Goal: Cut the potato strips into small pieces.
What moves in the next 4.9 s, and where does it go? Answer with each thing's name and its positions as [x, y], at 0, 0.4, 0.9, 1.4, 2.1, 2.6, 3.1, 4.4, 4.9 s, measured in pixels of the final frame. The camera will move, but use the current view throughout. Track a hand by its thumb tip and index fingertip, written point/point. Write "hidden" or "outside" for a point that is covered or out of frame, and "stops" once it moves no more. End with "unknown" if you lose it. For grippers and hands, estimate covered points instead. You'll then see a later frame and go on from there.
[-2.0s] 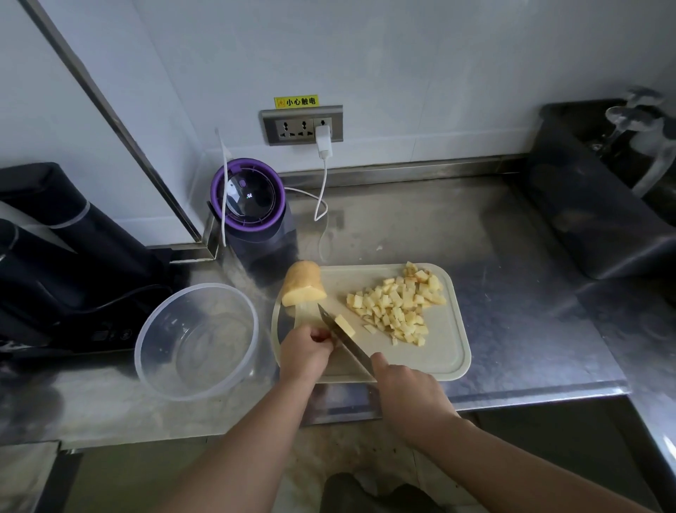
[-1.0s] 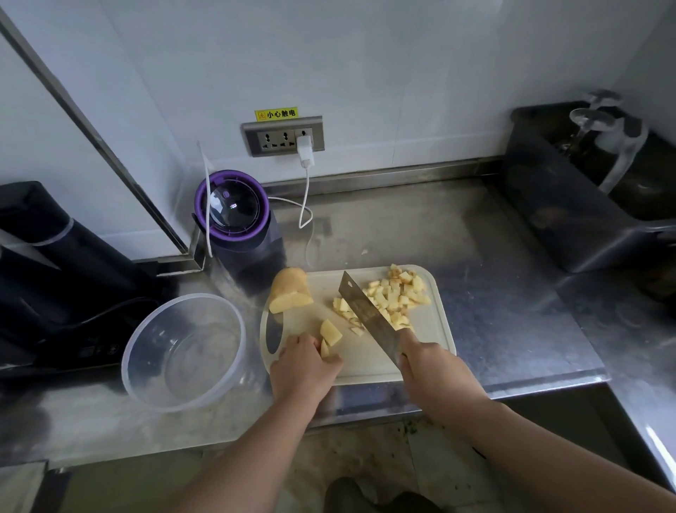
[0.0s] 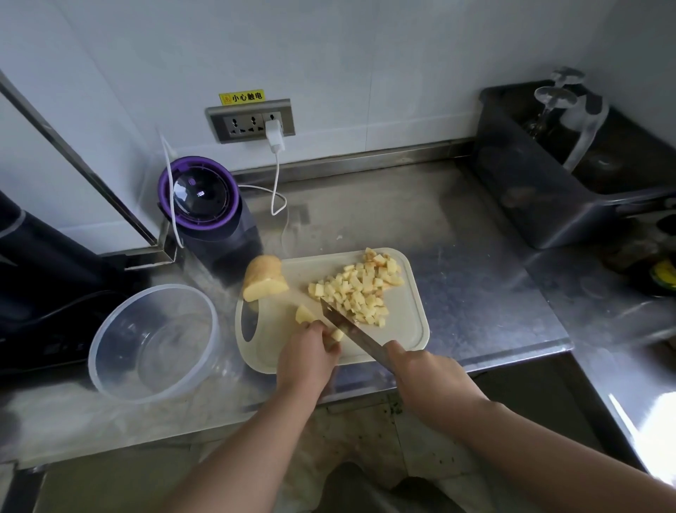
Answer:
kitchen knife with black handle: [363, 341] [361, 344] [378, 325] [367, 341] [355, 329] [339, 333] [331, 329] [324, 333] [323, 338]
small bunch of potato strips: [305, 314] [305, 314] [305, 314] [305, 318] [315, 328] [314, 326] [311, 328] [307, 332] [305, 331]
left hand: [337, 333]/[329, 327] [336, 334]/[329, 332] [342, 326]/[334, 323] [298, 318]/[306, 289] [323, 329]/[315, 307] [312, 331]/[308, 316] [316, 331]/[307, 322] [310, 333]/[303, 326] [304, 332]/[303, 328]
right hand: [405, 372]/[384, 350] [405, 376]/[381, 354] [411, 361]/[398, 339] [399, 365]/[389, 349] [386, 355]/[376, 336] [370, 368]/[356, 345] [372, 366]/[353, 340] [358, 369]/[340, 342] [345, 377]/[335, 348]

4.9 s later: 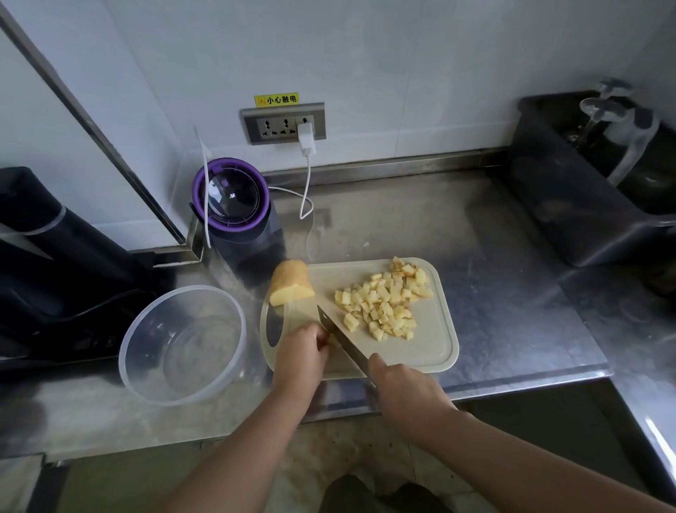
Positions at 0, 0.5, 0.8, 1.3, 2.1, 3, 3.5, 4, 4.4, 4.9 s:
kitchen knife with black handle: [351, 348] [377, 322] [392, 317] [366, 326] [397, 346] [379, 300] [375, 297] [390, 299] [388, 302] [389, 307]
large peeled potato chunk: [290, 282] [290, 282] [290, 282] [295, 277] [313, 324] [308, 322] [303, 331] [317, 328] stops
small bunch of potato strips: [331, 340] [344, 325] [352, 317] hidden hidden hidden hidden hidden hidden hidden
pile of diced potato: [387, 299] [387, 299] [387, 299] [386, 292] [385, 297] [378, 280] [383, 288] [393, 279] [393, 278] [400, 274]
left hand: [329, 340]/[328, 336] [342, 329]/[334, 312] [351, 319]/[344, 304] [297, 292]/[290, 250] [319, 336]/[315, 300] [323, 340]/[315, 300] [304, 326]/[306, 301] [350, 284]/[368, 279] [351, 286]/[371, 273] [371, 277]/[398, 264]
right hand: [373, 390]/[362, 359] [409, 367]/[396, 334] [426, 359]/[415, 332] [403, 350]/[384, 328] [449, 343]/[409, 327] [413, 295]/[396, 292] [444, 316]/[413, 300] [449, 321]/[421, 305] [439, 311]/[417, 301] [448, 312]/[428, 306]

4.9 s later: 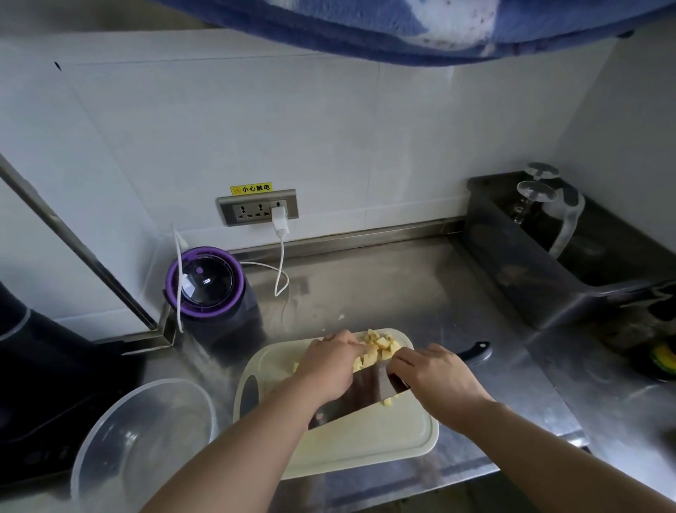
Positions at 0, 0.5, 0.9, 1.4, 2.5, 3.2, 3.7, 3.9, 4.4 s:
kitchen knife with black handle: [365, 388] [364, 354] [315, 386] [298, 406] [288, 401] [297, 406] [299, 411] [290, 402] [355, 434]
large peeled potato chunk: [289, 433] [289, 433] [296, 425] [290, 429] [285, 422] [290, 413] [292, 420] [287, 424] [291, 427]
pile of diced potato: [375, 351] [354, 373] stops
left hand: [346, 358]/[372, 342] [280, 362]/[279, 358] [291, 414]/[283, 393] [291, 424]/[281, 401] [294, 420]/[286, 402] [295, 419]/[260, 381] [296, 419]/[259, 387] [293, 416]/[262, 388] [293, 416]/[273, 392]
right hand: [424, 390]/[403, 386] [392, 374]/[380, 362] [346, 407]/[331, 388] [337, 446]/[315, 400] [316, 442]/[305, 400] [319, 447]/[319, 415] [327, 456]/[324, 420] [330, 441]/[318, 400] [387, 431]/[390, 426]

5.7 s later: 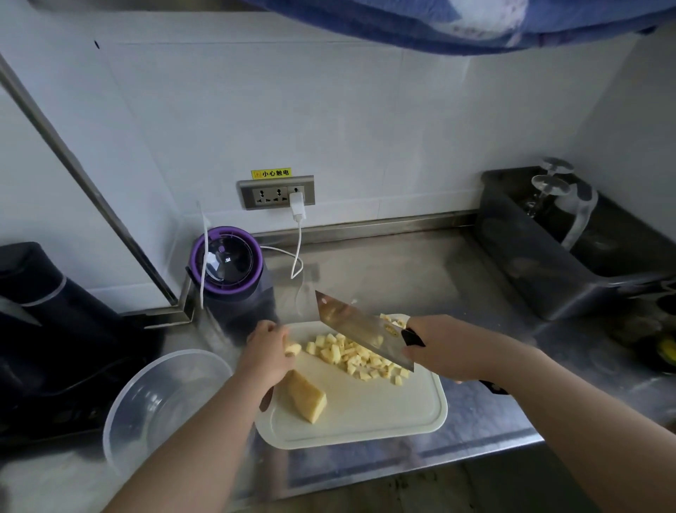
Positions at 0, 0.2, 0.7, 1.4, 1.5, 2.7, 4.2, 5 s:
kitchen knife with black handle: [372, 332] [375, 338] [357, 383] [357, 372] [355, 378] [356, 406] [350, 408] [340, 411]
large peeled potato chunk: [306, 396] [306, 396] [320, 399] [322, 402] [323, 403] [325, 400] [325, 400] [322, 404]
left hand: [294, 350]/[288, 325] [295, 365]/[322, 340] [333, 397]/[314, 379] [322, 391]/[310, 376] [317, 386]/[310, 380] [318, 387]/[314, 381] [316, 389]/[312, 385] [312, 394]/[305, 389]
right hand: [402, 343]/[419, 353] [404, 349]/[417, 358] [381, 390]/[386, 390] [394, 396]/[378, 372] [397, 401]/[377, 375] [388, 452]/[374, 421] [390, 448]/[371, 420] [399, 454]/[371, 425]

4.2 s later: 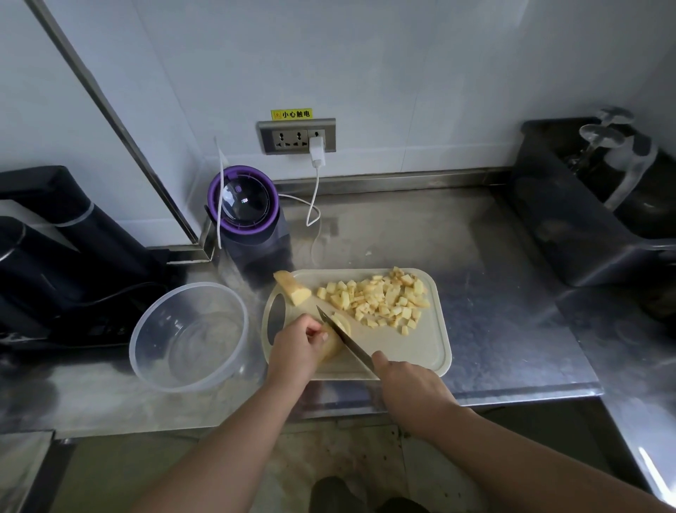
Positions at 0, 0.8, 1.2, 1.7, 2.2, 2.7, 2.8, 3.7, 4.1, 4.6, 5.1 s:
kitchen knife with black handle: [354, 347] [343, 347] [345, 342] [343, 343] [350, 348] [341, 345] [341, 346] [345, 343] [338, 346] [338, 353] [335, 345]
left hand: [324, 327]/[320, 324] [319, 331]/[313, 327] [319, 331]/[315, 327] [321, 330]/[317, 328] [319, 333]/[317, 329] [320, 333]/[314, 330] [320, 333]/[313, 330] [319, 332]/[314, 331] [319, 336]/[313, 335] stops
right hand: [389, 386]/[374, 360] [396, 389]/[372, 362] [396, 388]/[374, 357] [387, 389]/[368, 357] [382, 388]/[370, 361] [384, 392]/[366, 359] [386, 393]/[367, 360] [383, 386]/[367, 357] [385, 391]/[365, 362] [364, 393]/[354, 361] [373, 389]/[358, 359]

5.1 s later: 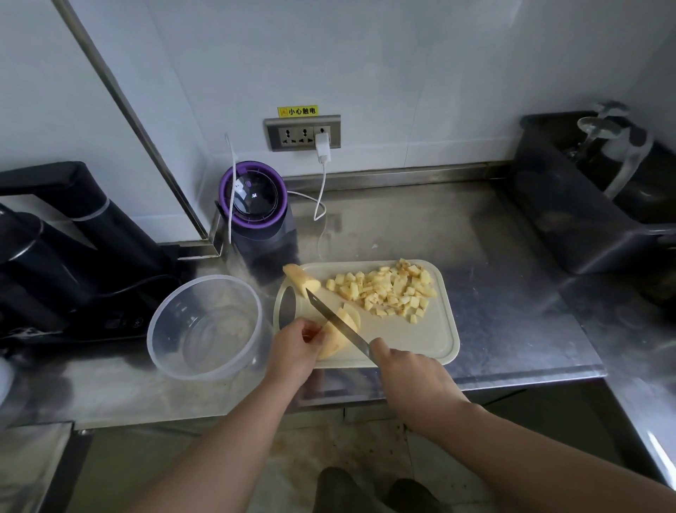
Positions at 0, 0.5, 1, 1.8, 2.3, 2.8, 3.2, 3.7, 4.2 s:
kitchen knife with black handle: [348, 332] [346, 335] [347, 335] [342, 334] [346, 324] [338, 336] [337, 340] [341, 333] [334, 339]
right hand: [386, 374]/[371, 345] [383, 379]/[366, 347] [383, 373]/[369, 347] [380, 378]/[363, 348] [386, 369]/[369, 338] [382, 376]/[362, 343] [368, 381]/[356, 350] [380, 371]/[364, 343] [373, 378]/[357, 347]

